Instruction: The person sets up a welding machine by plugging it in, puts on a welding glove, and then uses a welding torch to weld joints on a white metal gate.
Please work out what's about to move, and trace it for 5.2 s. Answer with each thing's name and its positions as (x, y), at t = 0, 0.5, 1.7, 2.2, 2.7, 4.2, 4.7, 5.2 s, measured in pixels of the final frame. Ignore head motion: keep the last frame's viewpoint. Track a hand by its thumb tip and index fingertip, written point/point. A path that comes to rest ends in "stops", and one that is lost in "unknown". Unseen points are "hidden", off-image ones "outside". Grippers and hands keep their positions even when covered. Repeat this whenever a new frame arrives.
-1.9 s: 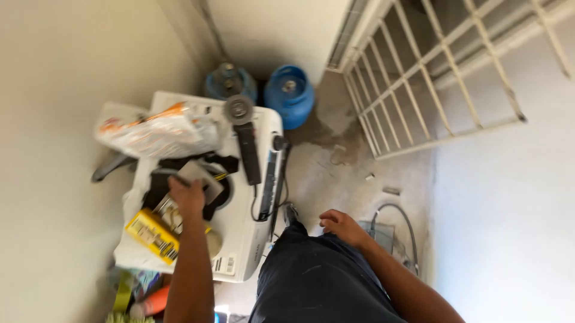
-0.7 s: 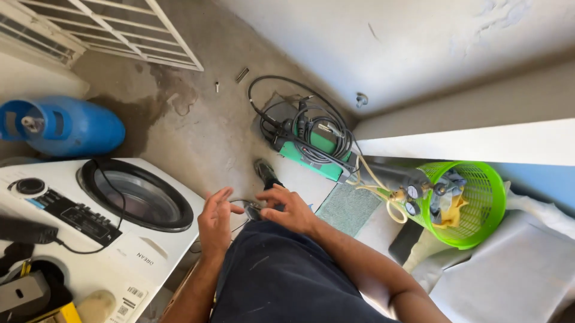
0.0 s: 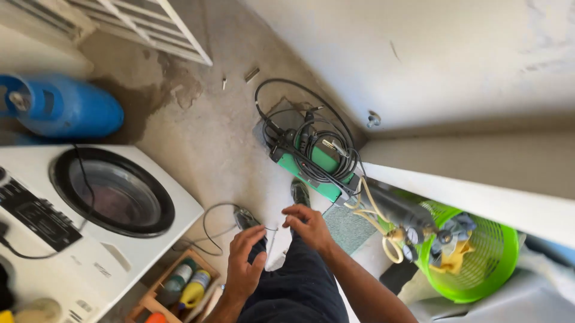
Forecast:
black welder power cord: (314, 160) (315, 168) (321, 163) (336, 163) (321, 186) (330, 272) (325, 273) (320, 273)
metal ground clamp: (333, 146) (333, 146) hidden hidden hidden (344, 193) (331, 212) (335, 177)
left hand: (264, 251)/(266, 232) (310, 163)/(309, 155) (333, 163)/(335, 159) (360, 169)/(350, 173) (333, 178)/(330, 184) (354, 322)/outside unknown
right hand: (287, 219)/(283, 213) (313, 149)/(319, 152) (351, 162)/(345, 154) (363, 166)/(359, 164) (392, 201)/(379, 192) (343, 206)/(353, 197) (328, 224)/(337, 212) (331, 189)/(343, 178)

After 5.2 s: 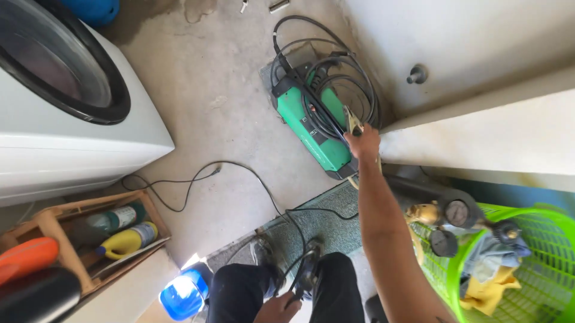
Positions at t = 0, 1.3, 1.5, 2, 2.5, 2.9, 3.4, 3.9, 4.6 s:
black welder power cord: (299, 251) (296, 195) (295, 193) (292, 191) (294, 189) (282, 196) (250, 209) hidden hidden
black extension cord with white socket: (235, 164) (235, 164) (235, 164) (235, 164) (236, 182) (211, 201) (59, 259) outside outside
left hand: (303, 294)/(296, 284) (235, 198)/(231, 196) (227, 194)/(218, 188) (220, 190)/(219, 184) (242, 192)/(243, 186) (188, 211)/(188, 206) outside outside outside
right hand: (345, 134)/(364, 127) (301, 177)/(302, 172) (302, 181)/(302, 176) (302, 188)/(301, 184) (304, 184)/(303, 186) (283, 190)/(283, 188) (267, 190)/(284, 177) outside outside

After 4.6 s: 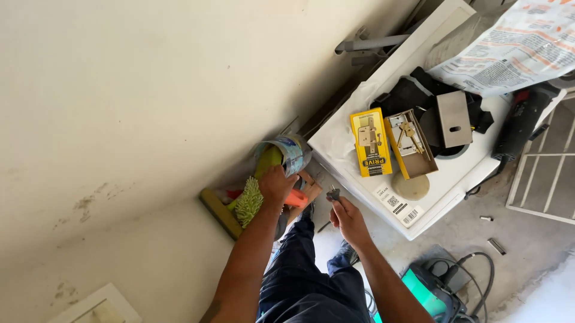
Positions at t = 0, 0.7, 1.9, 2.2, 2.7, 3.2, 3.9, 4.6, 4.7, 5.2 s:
black extension cord with white socket: (333, 197) (311, 172) (392, 192) (467, 185) outside outside outside outside outside outside
left hand: (299, 175)/(282, 174) (311, 164)/(307, 168) (420, 109)/(422, 94) outside outside outside outside outside outside outside
right hand: (335, 202)/(325, 208) (310, 171)/(312, 177) (411, 253)/(418, 261) (468, 276)/(474, 285) outside outside outside outside outside outside

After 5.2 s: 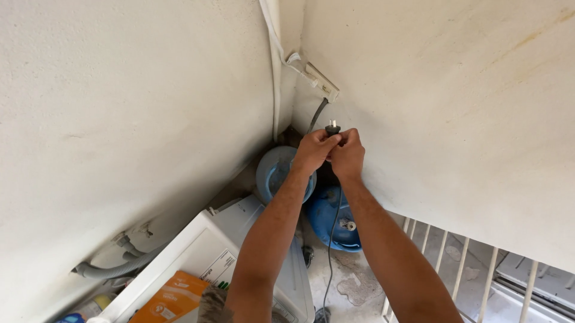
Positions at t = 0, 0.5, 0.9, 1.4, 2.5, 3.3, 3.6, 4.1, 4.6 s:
black extension cord with white socket: (339, 197) (316, 175) (315, 167) (316, 172) (382, 304) outside outside outside outside
left hand: (334, 136)/(334, 142) (313, 106)/(313, 107) (312, 100)/(314, 104) (314, 99)/(316, 104) outside/(391, 321) outside outside outside outside
right hand: (331, 138)/(338, 141) (322, 183)/(319, 184) (319, 175)/(316, 176) (319, 180)/(317, 181) outside outside outside outside outside

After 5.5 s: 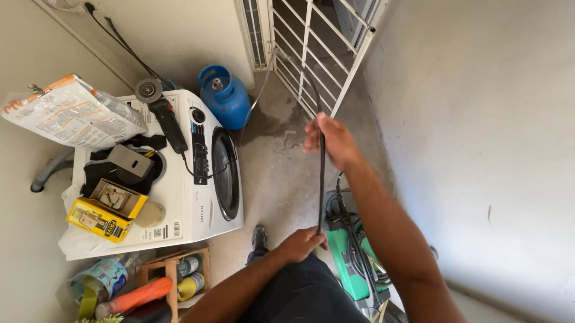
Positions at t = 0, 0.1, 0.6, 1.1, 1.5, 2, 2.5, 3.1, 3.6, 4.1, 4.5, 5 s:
black extension cord with white socket: (322, 175) (313, 171) (303, 178) (295, 167) (271, 177) (304, 203) (280, 223) (286, 237) (307, 249) (262, 260) (240, 275) (213, 270)
left hand: (322, 230)/(326, 234) (324, 212)/(328, 219) (300, 205)/(308, 207) (280, 171)/(295, 177) (265, 117)/(278, 124) (295, 242)/(291, 250) (286, 244)/(281, 246) (270, 264)/(266, 262) (272, 290)/(268, 294) (240, 302)/(240, 290) (249, 294)/(253, 294) (228, 317)/outside
right hand: (319, 117)/(305, 134) (329, 126)/(302, 133) (307, 147)/(293, 159) (295, 167)/(284, 182) (268, 215)/(263, 224) (313, 193)/(303, 195) (283, 254)/(283, 255) (309, 194)/(304, 207) (321, 184)/(321, 178) (290, 215)/(294, 211) (245, 285)/(251, 275) (259, 251)/(266, 240)

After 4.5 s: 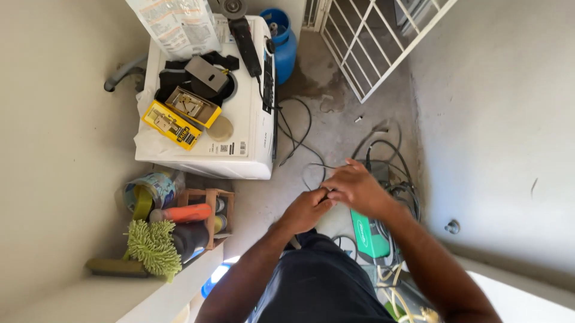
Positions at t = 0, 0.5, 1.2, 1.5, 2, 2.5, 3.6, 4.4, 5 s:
black welder power cord: (345, 244) (345, 244) (345, 244) (345, 244) (345, 244) (345, 244) (345, 244) (345, 244) (356, 282)
black extension cord with white socket: (323, 184) (291, 182) (357, 150) (384, 153) (381, 165) (351, 196) (348, 189) (331, 208) (355, 209)
left hand: (332, 201)/(331, 204) (301, 224)/(306, 238) (339, 195)/(343, 207) (389, 128)/(401, 142) (378, 118)/(388, 126) (344, 148)/(350, 162) (336, 235)/(326, 240) (333, 265)/(333, 274) (359, 274)/(358, 283)
right hand: (330, 192)/(335, 184) (356, 157)/(359, 151) (409, 108)/(388, 110) (374, 184)/(369, 197) (375, 190)/(364, 197) (354, 217)/(343, 213) (369, 278)/(372, 291) (349, 274)/(346, 274) (369, 302)/(368, 303)

